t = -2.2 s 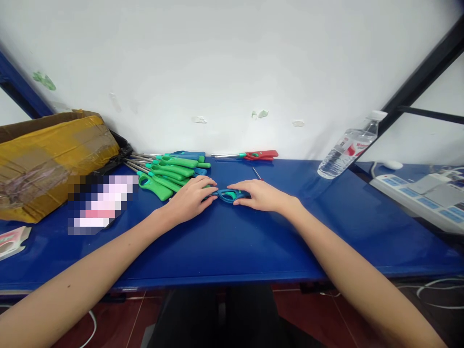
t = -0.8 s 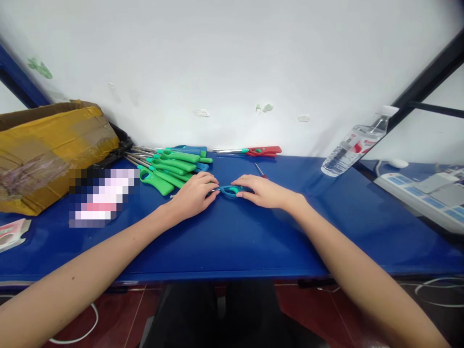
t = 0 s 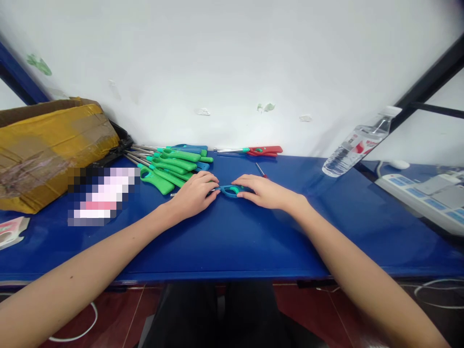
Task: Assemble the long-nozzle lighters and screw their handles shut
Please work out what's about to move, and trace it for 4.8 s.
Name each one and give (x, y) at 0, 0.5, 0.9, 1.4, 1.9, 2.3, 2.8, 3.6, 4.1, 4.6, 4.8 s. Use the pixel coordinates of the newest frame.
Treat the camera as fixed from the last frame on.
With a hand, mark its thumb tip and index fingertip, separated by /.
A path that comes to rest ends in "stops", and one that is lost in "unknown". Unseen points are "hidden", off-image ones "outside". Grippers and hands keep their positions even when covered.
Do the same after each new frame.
left hand: (219, 190)/(221, 190) (219, 191)/(221, 191) (219, 191)/(221, 192) (220, 191)/(220, 191) (226, 195)/(228, 186) (224, 191)/(226, 186) (226, 194)/(228, 187) (223, 191)/(222, 186) (222, 191)/(222, 186) (219, 201)/(224, 191) (217, 198)/(222, 192)
right hand: (238, 195)/(229, 189) (239, 195)/(229, 189) (238, 196)/(230, 189) (238, 199)/(233, 187) (240, 194)/(234, 192) (242, 192)/(239, 185) (237, 194)/(237, 192) (246, 190)/(243, 182) (246, 189)/(245, 183) (248, 192)/(249, 193) (243, 197)/(239, 189)

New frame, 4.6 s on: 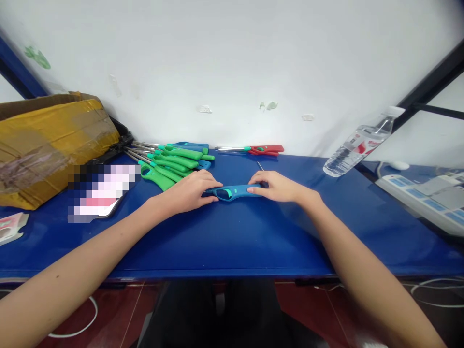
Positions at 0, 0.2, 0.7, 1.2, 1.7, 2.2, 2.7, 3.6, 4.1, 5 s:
blue long-nozzle lighter: (226, 193) (226, 193) (224, 194) (224, 193) (224, 193) (225, 194) (225, 195) (228, 188) (228, 188) (226, 183)
left hand: (220, 199)/(225, 190) (218, 197)/(223, 191) (219, 197)/(222, 191) (219, 198)/(223, 189) (217, 196)/(223, 191) (219, 197)/(225, 190) (218, 196)/(225, 193) (224, 191)/(227, 189) stops
right hand: (249, 191)/(250, 192) (244, 195)/(240, 188) (242, 193)/(235, 188) (246, 194)/(238, 186) (245, 197)/(237, 189) (245, 197)/(237, 189) (243, 198)/(238, 191) (244, 191)/(243, 187) (236, 194)/(234, 189) (245, 191)/(240, 178)

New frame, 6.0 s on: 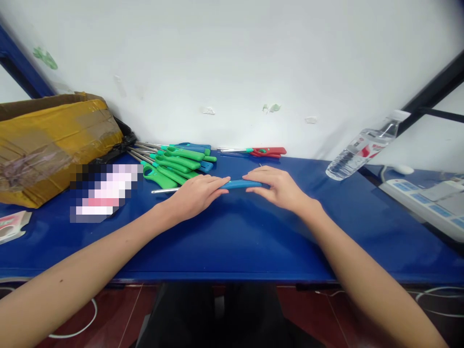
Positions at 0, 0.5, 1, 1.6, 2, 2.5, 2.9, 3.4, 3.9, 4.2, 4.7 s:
left hand: (227, 192)/(230, 180) (218, 185)/(220, 177) (218, 185)/(218, 167) (219, 187)/(219, 182) (220, 185)/(220, 185) (211, 179)/(213, 176) (216, 185)/(216, 182) (219, 189)/(219, 185) (221, 192)/(217, 190) (222, 185)/(226, 177) (222, 188)/(230, 176)
right hand: (247, 190)/(241, 180) (255, 185)/(248, 174) (254, 181)/(247, 173) (251, 184)/(243, 176) (245, 191)/(239, 179) (253, 183)/(246, 174) (250, 188)/(243, 178) (249, 189)/(242, 180) (246, 194)/(239, 187) (248, 188)/(240, 180) (247, 188)/(242, 178)

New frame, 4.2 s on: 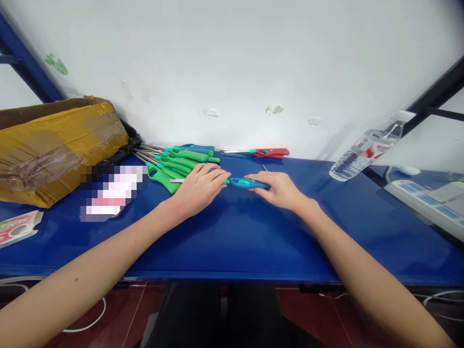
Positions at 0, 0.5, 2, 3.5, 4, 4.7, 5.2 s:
blue long-nozzle lighter: (236, 182) (240, 179) (225, 186) (230, 187) stops
left hand: (227, 186)/(230, 178) (226, 189)/(234, 177) (215, 187)/(220, 181) (231, 191)/(234, 184) (233, 204)/(237, 184) unknown
right hand: (252, 189)/(244, 181) (250, 189)/(246, 179) (267, 182)/(267, 181) (261, 172)/(259, 174) (262, 178)/(251, 181) (257, 177)/(254, 181) (255, 179)/(252, 182)

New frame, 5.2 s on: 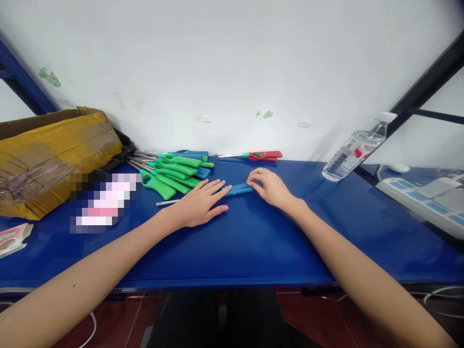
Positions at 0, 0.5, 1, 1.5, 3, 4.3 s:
small screwdriver: (260, 173) (260, 173) (260, 173) (260, 173) (263, 167) (265, 156)
right hand: (249, 183)/(246, 186) (256, 184)/(245, 184) (250, 183)/(247, 185) (252, 184)/(248, 186) (270, 153)/(264, 154) (263, 157)/(258, 153)

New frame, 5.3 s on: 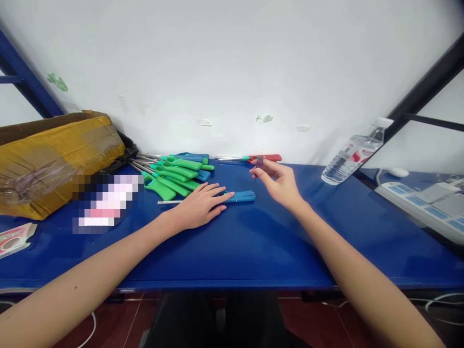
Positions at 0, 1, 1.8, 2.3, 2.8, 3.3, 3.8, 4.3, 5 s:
small screwdriver: (256, 171) (266, 166) (271, 169) (274, 164) (270, 166) (267, 171) (271, 167) (264, 172) (261, 168)
right hand: (254, 170)/(250, 164) (259, 166)/(262, 167) (277, 155)/(269, 160) (278, 152)/(272, 158) (271, 156)/(275, 165) (274, 158)/(270, 164) (273, 154)/(271, 166) (270, 158)/(264, 164) (266, 146)/(259, 161)

